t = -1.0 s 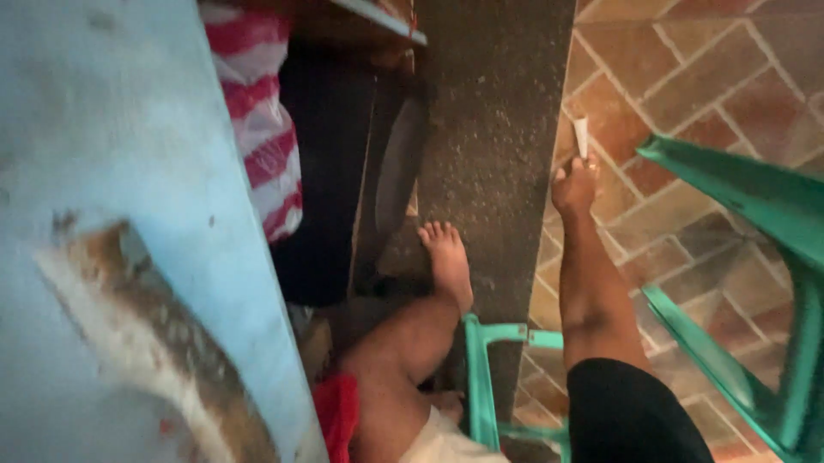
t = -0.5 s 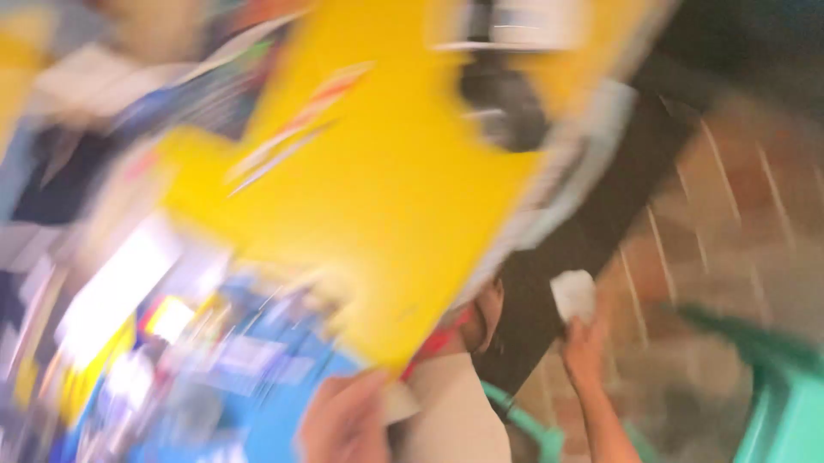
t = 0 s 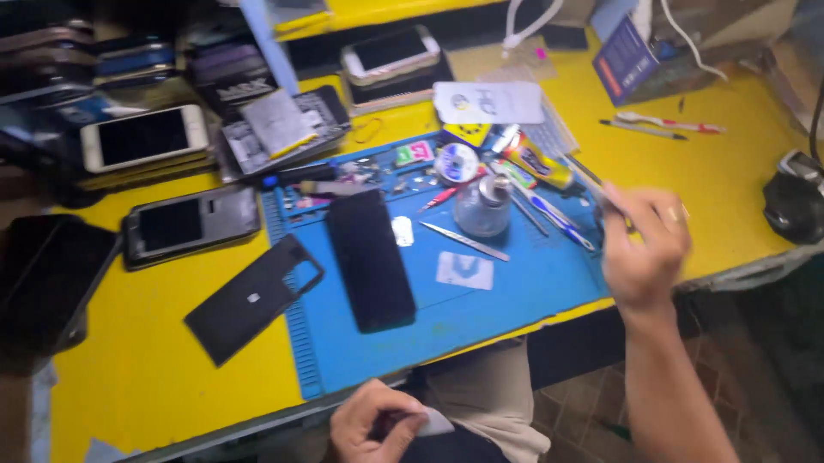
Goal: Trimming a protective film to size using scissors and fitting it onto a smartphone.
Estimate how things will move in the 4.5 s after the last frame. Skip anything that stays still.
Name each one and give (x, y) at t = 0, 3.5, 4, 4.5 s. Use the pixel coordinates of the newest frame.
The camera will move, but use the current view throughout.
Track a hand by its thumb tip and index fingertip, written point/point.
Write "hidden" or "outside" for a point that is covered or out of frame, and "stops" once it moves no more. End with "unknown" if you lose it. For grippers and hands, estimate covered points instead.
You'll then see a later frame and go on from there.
small white film sheet: (433, 422) outside (184, 459) outside
dark blue smartphone with black screen: (369, 260) outside outside outside
right hand: (619, 197)/(614, 189) outside/(184, 442) outside/(204, 447) outside

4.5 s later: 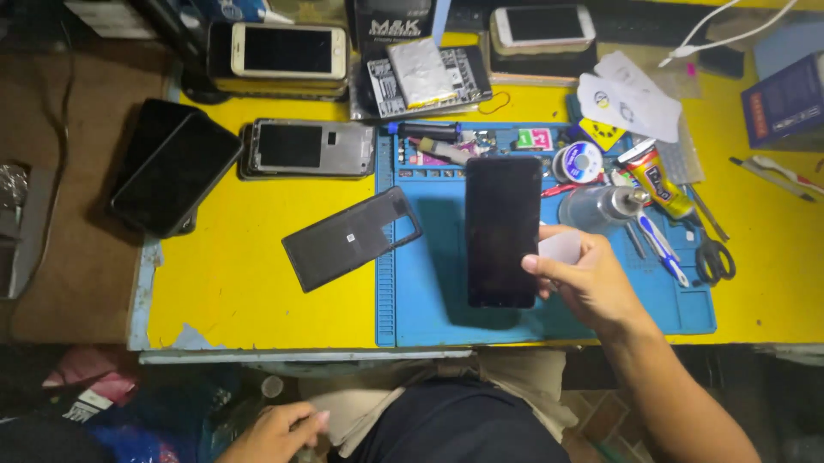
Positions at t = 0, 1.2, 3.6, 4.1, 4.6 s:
small white film sheet: (560, 250) (589, 209) hidden (561, 251) (560, 251)
dark blue smartphone with black screen: (502, 233) (472, 254) (476, 251) (489, 235) (495, 220)
left hand: (324, 407)/(325, 433) (458, 227)/(515, 241) (482, 236)/(493, 232) (503, 238)/(508, 224) (486, 208)/(509, 225)
right hand: (523, 263)/(524, 250) (551, 218)/(557, 195) unknown

